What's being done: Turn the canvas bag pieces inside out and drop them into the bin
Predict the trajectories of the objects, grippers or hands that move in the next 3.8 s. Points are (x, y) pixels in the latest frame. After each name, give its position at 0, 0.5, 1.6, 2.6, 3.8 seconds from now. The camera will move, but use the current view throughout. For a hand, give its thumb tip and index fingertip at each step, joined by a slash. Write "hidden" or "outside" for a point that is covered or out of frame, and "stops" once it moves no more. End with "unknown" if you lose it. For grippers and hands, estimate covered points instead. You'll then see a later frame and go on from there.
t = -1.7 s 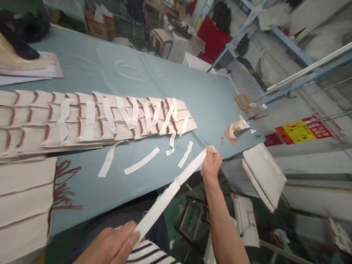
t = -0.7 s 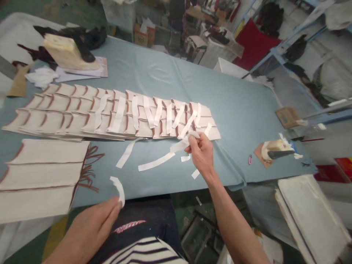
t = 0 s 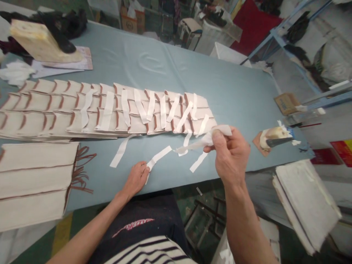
long white fabric strip: (146, 176) (146, 182) (68, 218) (61, 207) (87, 193)
white fabric strip: (202, 141) (181, 139) (140, 155) (110, 164) (110, 164)
left hand: (153, 171)/(151, 167) (149, 179)/(146, 186) (39, 215)/(78, 211) (51, 206)/(69, 206) (78, 208)/(91, 209)
right hand: (212, 129)/(210, 134) (194, 127)/(193, 131) (133, 178)/(134, 174) (60, 229)/(67, 245) (78, 186)/(95, 197)

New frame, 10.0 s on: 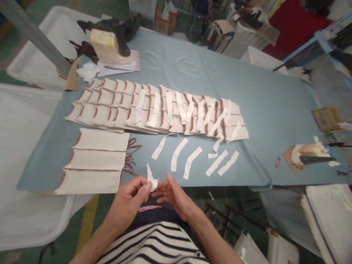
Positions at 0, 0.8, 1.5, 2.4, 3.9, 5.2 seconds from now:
canvas bag piece with brown lining: (96, 161) (96, 161) (96, 161) (96, 161) (100, 163) (96, 150)
long white fabric strip: (151, 180) (136, 176) (154, 179) (134, 187) (99, 182) (110, 170)
left hand: (152, 184)/(147, 197) (129, 210)/(124, 225) (154, 201)/(156, 210) (129, 189)/(134, 194) (61, 176)/(70, 169) unknown
right hand: (168, 171)/(155, 189) (116, 173)/(113, 179) (152, 171)/(139, 183) (128, 190)/(142, 207) (96, 178)/(104, 187) (108, 164)/(113, 168)

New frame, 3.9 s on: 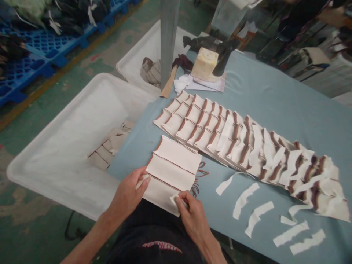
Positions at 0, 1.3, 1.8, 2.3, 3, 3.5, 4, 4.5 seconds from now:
canvas bag piece with brown lining: (171, 173) (174, 159) (169, 169) (165, 175) outside outside outside outside
long white fabric strip: (175, 199) (174, 182) (172, 194) (169, 228) outside outside outside outside
right hand: (176, 196)/(176, 206) (174, 175)/(175, 180) (177, 192)/(172, 195) unknown

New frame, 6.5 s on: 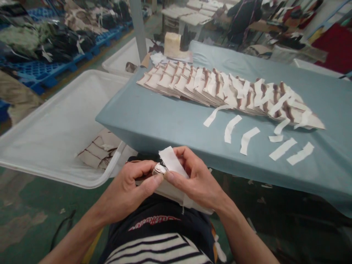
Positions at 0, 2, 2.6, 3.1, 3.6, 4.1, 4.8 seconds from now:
canvas bag piece with brown lining: (173, 192) (150, 183) (166, 201) (158, 193) (160, 196) (158, 196) (150, 183)
long white fabric strip: (174, 165) (163, 165) (167, 173) (171, 196) (169, 194) (167, 191) (160, 180)
right hand: (160, 175)/(165, 161) (161, 173)/(158, 163) (158, 167)/(161, 160) (159, 175)/(168, 188) (160, 172)/(167, 182) (159, 174)/(165, 184) (156, 175)/(167, 186)

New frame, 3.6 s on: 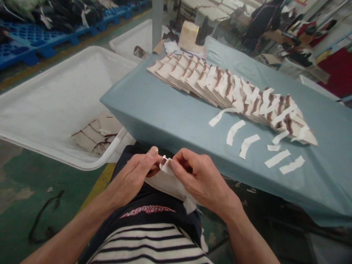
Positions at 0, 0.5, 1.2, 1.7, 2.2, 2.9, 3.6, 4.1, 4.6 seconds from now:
canvas bag piece with brown lining: (168, 185) (165, 184) (158, 171) (164, 182) (178, 201) (171, 182) (171, 174) (176, 178) (169, 185)
long white fabric strip: (177, 183) (175, 181) (168, 170) (175, 189) (168, 203) (171, 212) (171, 202) (172, 204) (177, 221)
left hand: (160, 147)/(160, 179) (162, 159)/(157, 180) (162, 169)/(152, 187) (155, 177)/(155, 194) (156, 173)/(152, 186) (155, 177)/(159, 185) (157, 173)/(174, 177) (168, 169)/(158, 182) (173, 186)/(156, 204)
right hand: (170, 161)/(175, 173) (168, 163)/(173, 174) (165, 164)/(174, 176) (156, 178)/(172, 180) (158, 170)/(170, 181) (163, 179)/(176, 177) (171, 174)/(176, 177) (177, 172)/(175, 179) (179, 191)/(175, 194)

